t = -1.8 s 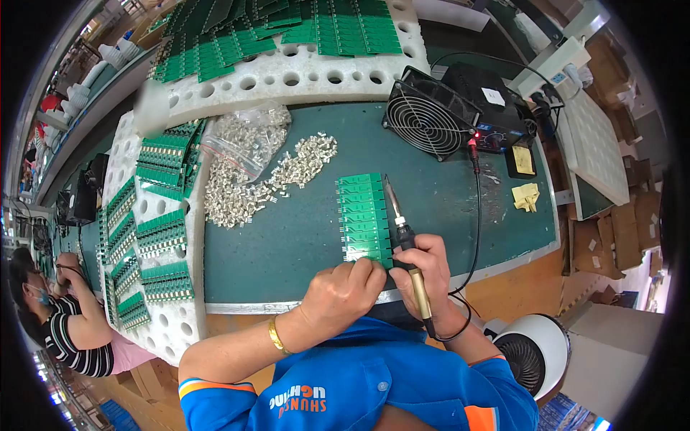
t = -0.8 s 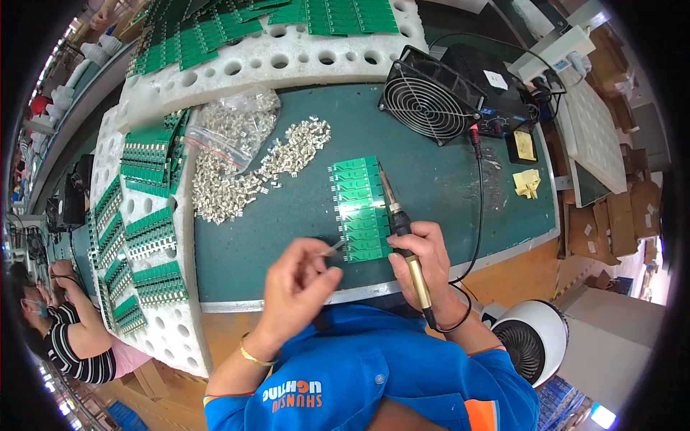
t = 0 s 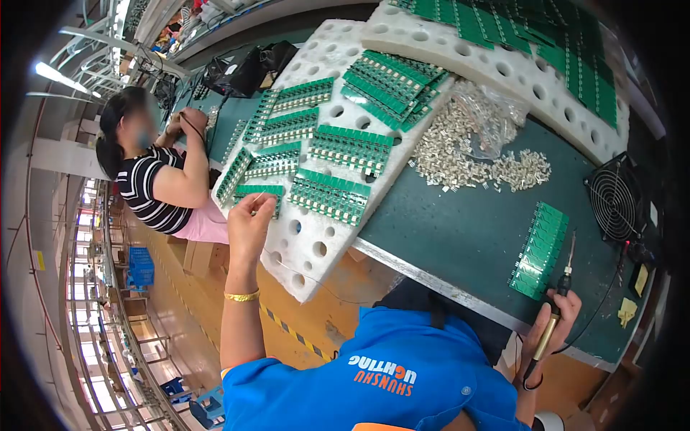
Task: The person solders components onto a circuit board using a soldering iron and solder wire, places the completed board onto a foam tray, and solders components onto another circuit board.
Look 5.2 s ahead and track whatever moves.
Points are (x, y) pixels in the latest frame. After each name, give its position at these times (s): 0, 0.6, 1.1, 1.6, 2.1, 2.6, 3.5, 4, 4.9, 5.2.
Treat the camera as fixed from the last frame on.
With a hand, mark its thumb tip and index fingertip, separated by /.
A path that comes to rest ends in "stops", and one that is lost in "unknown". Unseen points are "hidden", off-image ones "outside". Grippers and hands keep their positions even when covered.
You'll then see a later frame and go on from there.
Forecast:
soldering iron with gold handle: (558, 300) (561, 298) (561, 301) (561, 304) (565, 309) (567, 306) (564, 304) (563, 301) (506, 313) (530, 298)
thin solder wire: (257, 212) hidden hidden (258, 184) (359, 148) hidden hidden hidden (480, 325) (467, 306)
green circuit board panel: (329, 196) (330, 196) (331, 201) (331, 196) (445, 194) (526, 235) (497, 248) stops
left hand: (269, 200)/(270, 198) (293, 190)/(288, 191) (294, 196)/(287, 198) (280, 185)/(274, 181) (375, 179)/(375, 159) (485, 267)/(507, 264) (465, 301)/(482, 295) (467, 295)/(481, 293) (477, 331)/(474, 336) (437, 305)/(442, 299)
right hand: (546, 307)/(557, 296) (546, 309)/(558, 298) (547, 311)/(559, 300) (546, 312)/(558, 302) (547, 310)/(564, 304) (548, 312)/(564, 304) (546, 312)/(560, 303) (547, 312)/(559, 301) (483, 323)/(498, 322) (508, 307)/(520, 307)

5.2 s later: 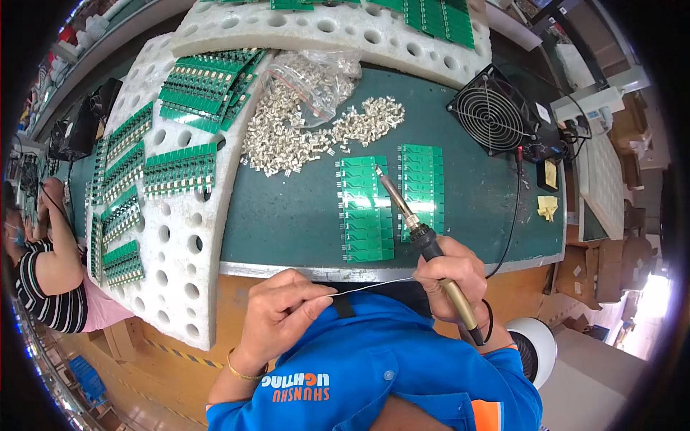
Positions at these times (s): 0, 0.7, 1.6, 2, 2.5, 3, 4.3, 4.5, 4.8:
soldering iron with gold handle: (430, 250) (425, 217) (403, 208) (402, 206) (403, 204) (406, 203) (394, 211) stops
thin solder wire: (361, 288) (290, 237) (295, 230) stops
left hand: (330, 299)/(332, 291) (283, 255)/(281, 257) unknown
right hand: (409, 269)/(422, 266) (414, 233)/(419, 209) (386, 209)/(388, 193) (386, 209)/(387, 192) (387, 207)/(387, 191) (389, 208)/(391, 190) (382, 219)/(386, 199) stops

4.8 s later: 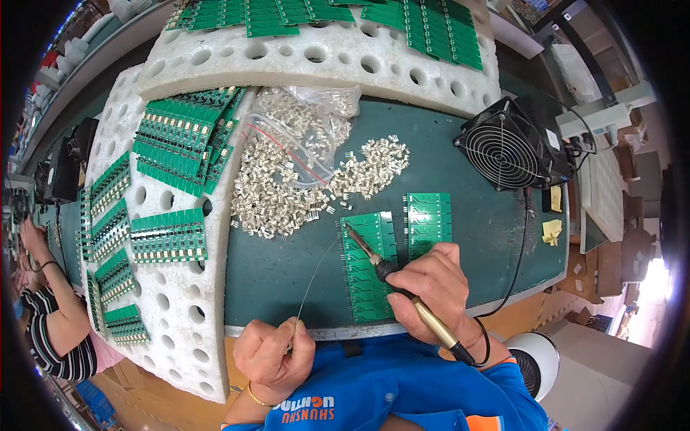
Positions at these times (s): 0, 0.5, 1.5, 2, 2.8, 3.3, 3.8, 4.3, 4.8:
soldering iron with gold handle: (402, 286) (403, 286) (409, 290) (407, 291) (405, 290) (405, 290) (403, 293) (399, 299) (396, 301)
right hand: (388, 294)/(395, 280) (387, 298)/(396, 279) (395, 298)/(403, 285) (395, 296)/(401, 285) (393, 295)/(397, 283) (395, 296)/(398, 282) (390, 299)/(396, 288) (384, 310)/(394, 293) (383, 313)/(392, 296)

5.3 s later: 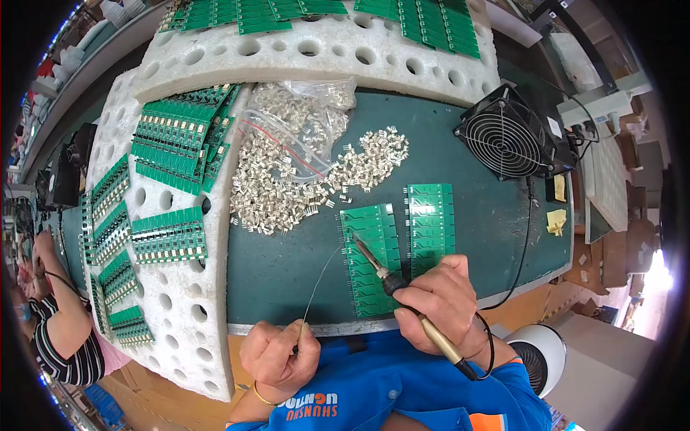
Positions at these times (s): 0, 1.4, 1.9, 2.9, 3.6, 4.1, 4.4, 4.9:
soldering iron with gold handle: (408, 298) (414, 280) (423, 285) (412, 293) (407, 296) stops
right hand: (397, 308)/(402, 293) (400, 284)/(404, 273) (412, 290)/(416, 278) (401, 298)/(405, 289) (397, 299)/(402, 290) stops

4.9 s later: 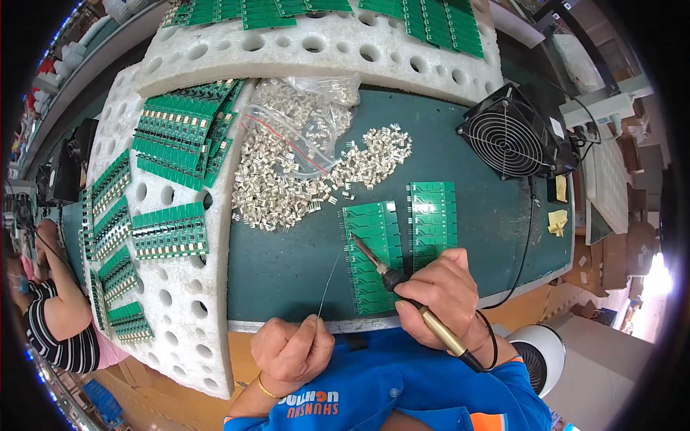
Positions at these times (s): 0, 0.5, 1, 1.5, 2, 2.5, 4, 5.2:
soldering iron with gold handle: (410, 295) (408, 299) (407, 300) (408, 302) (413, 304) (413, 308) (409, 306) (408, 310)
right hand: (399, 299)/(403, 288) (398, 304)/(402, 293) (397, 305)/(402, 295) (398, 307)/(403, 296) (402, 310)/(408, 298) (403, 314)/(408, 302) (399, 311)/(404, 300) (397, 319)/(402, 305)

